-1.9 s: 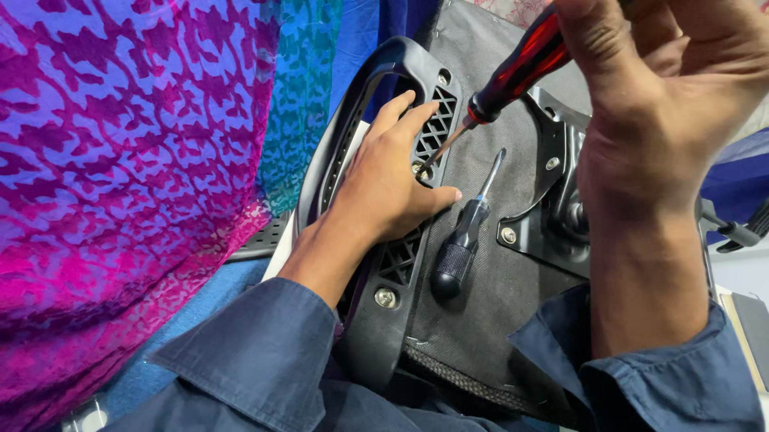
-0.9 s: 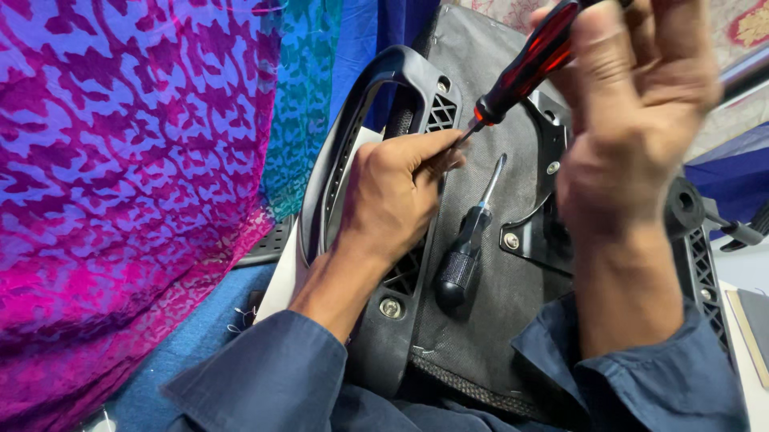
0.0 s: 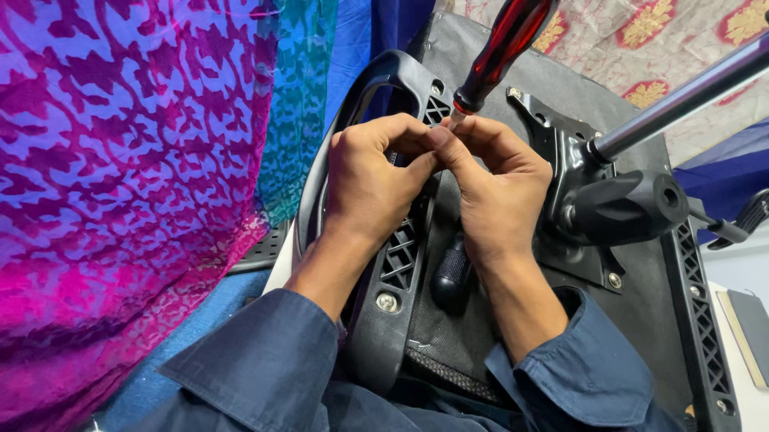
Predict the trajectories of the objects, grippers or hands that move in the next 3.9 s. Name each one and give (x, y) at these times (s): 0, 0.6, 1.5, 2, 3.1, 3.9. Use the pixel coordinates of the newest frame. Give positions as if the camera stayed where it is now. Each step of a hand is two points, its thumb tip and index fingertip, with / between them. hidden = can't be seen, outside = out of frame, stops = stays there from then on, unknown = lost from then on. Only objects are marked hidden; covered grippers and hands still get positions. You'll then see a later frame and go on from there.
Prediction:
red and black screwdriver: (481, 82) (470, 81) (503, 91) (506, 83) (542, 107) (543, 111)
left hand: (443, 147)/(436, 135) (438, 149)/(425, 141) (461, 134)/(460, 119) (463, 135)/(460, 117) (485, 141)/(492, 128) (488, 150)/(482, 139)
right hand: (438, 136)/(445, 124) (430, 134)/(441, 128) (451, 151)/(441, 146) (449, 148)/(448, 143) (460, 171)/(456, 161) (465, 180)/(456, 175)

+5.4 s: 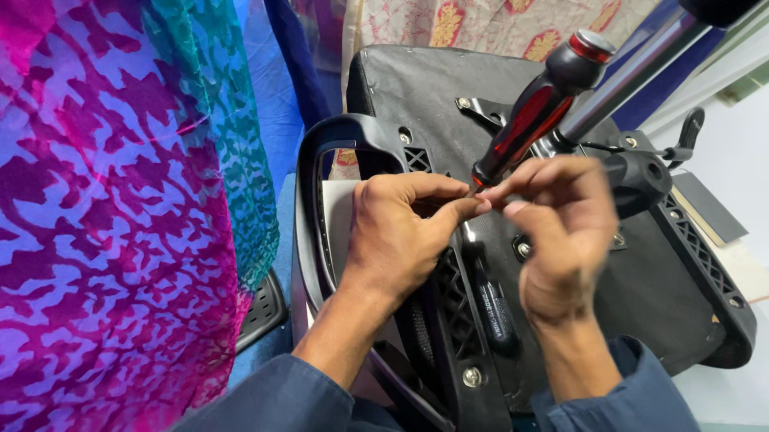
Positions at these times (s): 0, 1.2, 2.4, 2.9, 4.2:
red and black screwdriver: (507, 146) (504, 162) (520, 164) stops
left hand: (480, 200)/(471, 188) (451, 235)/(449, 222) (454, 233)/(451, 226) stops
right hand: (512, 201)/(538, 175) (533, 114)/(623, 59) (543, 97)/(617, 45) (546, 92)/(615, 37) (538, 113)/(600, 56)

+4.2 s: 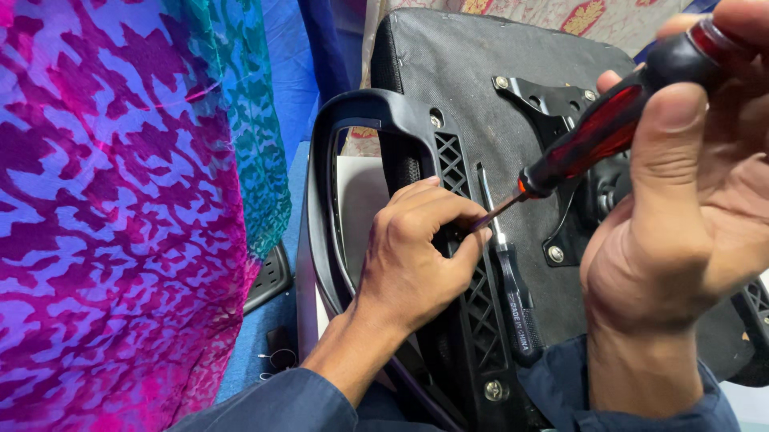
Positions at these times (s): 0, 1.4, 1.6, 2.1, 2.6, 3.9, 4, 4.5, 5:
red and black screwdriver: (574, 154) (573, 167) (576, 164) (580, 163) (585, 146) (549, 116) (555, 118) (566, 119) (575, 117)
left hand: (484, 228)/(477, 223) (485, 228)/(480, 222) (498, 225)/(496, 205) (509, 222)/(498, 202) (499, 218)/(506, 194) (513, 201)/(492, 172) (512, 198)/(509, 167) (510, 190)/(516, 164) (505, 191)/(512, 174)
right hand: (612, 104)/(700, 36) (607, 132)/(689, 56) (603, 142)/(686, 66) (588, 146)/(663, 72) (533, 161)/(555, 98) (555, 154)/(574, 94) (546, 146)/(568, 98) (550, 137)/(568, 88) (546, 140)/(563, 82)

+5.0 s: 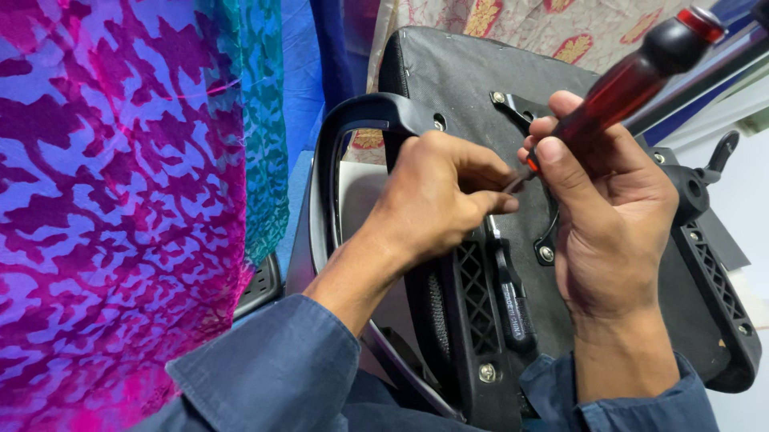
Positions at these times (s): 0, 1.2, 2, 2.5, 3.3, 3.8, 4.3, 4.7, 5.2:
red and black screwdriver: (574, 130) (580, 132) (573, 132) (651, 128) (661, 232) (675, 244) (740, 292) outside (729, 317)
silver screw: hidden hidden (467, 226) (506, 221) (585, 211) (616, 198) (687, 241) outside (706, 295)
left hand: (509, 195)/(515, 181) (516, 193)/(515, 174) (462, 238)/(472, 211) (511, 213)/(498, 195) (601, 174)/(596, 172) (605, 217)/(578, 202) (625, 276)/(603, 251) (707, 343)/(659, 305) (694, 305)/(661, 262)
right hand: (549, 147)/(564, 99) (546, 153)/(568, 101) (552, 150)/(571, 104) (653, 131)/(668, 86) (603, 204)/(592, 211) (631, 220)/(614, 222) (697, 264)/(676, 263) outside (704, 302)/(706, 310)

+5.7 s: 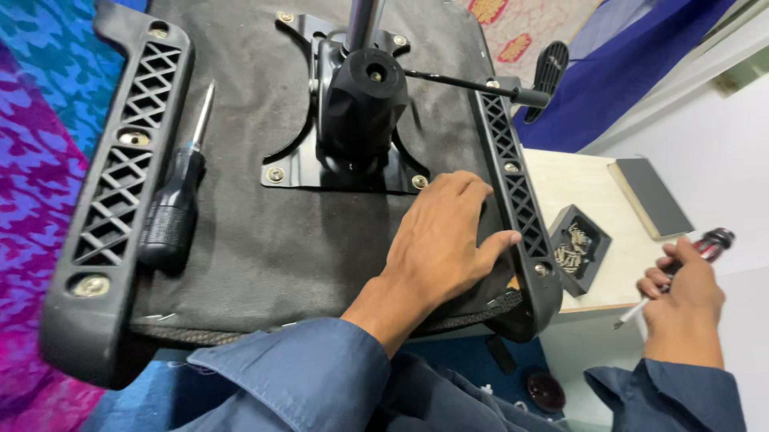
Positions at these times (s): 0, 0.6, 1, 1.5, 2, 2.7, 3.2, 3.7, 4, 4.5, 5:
red and black screwdriver: (675, 271) (702, 114) (604, 94) (586, 99) (584, 95) (582, 89) (585, 88) (573, 76) (574, 79) (576, 84) (573, 76)
left hand: (513, 237)/(485, 194) (527, 195)/(490, 156) (518, 179)/(493, 152) (508, 176)/(491, 160) (507, 173)/(492, 163) (505, 162)/(491, 160) (508, 162)/(495, 164) (503, 159)/(494, 162) (504, 159)/(495, 160) (527, 141)/(528, 118) (528, 131)/(526, 111)
right hand: (684, 240)/(674, 250) (728, 100)/(738, 86) (603, 84)/(631, 53) (594, 89)/(622, 44) (592, 83)/(616, 33) (591, 75)/(613, 27) (591, 73)/(613, 23) (572, 80)/(615, 15) (577, 70)/(611, 20) (585, 63)/(601, 34) (569, 78)/(591, 24)

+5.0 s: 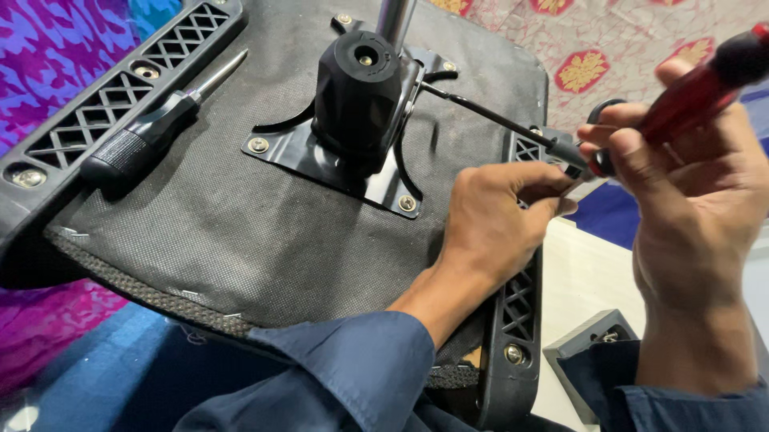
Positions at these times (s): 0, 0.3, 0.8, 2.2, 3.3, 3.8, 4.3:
red and black screwdriver: (631, 144) (630, 134) (625, 129) (649, 141) (753, 152) (664, 241) (703, 287)
silver screw: hidden hidden hidden hidden (540, 188) (604, 208) (647, 241)
left hand: (564, 195)/(568, 173) (565, 183)/(579, 164) (565, 184)/(580, 164) (580, 197)/(579, 183) (549, 197)/(551, 178) (621, 181)/(615, 185) (648, 223)/(642, 202)
right hand: (621, 142)/(665, 90) (616, 148)/(631, 101) (622, 144)/(622, 108) (616, 152)/(625, 115) outside/(766, 121) (621, 221)/(614, 199) (654, 269)/(661, 241)

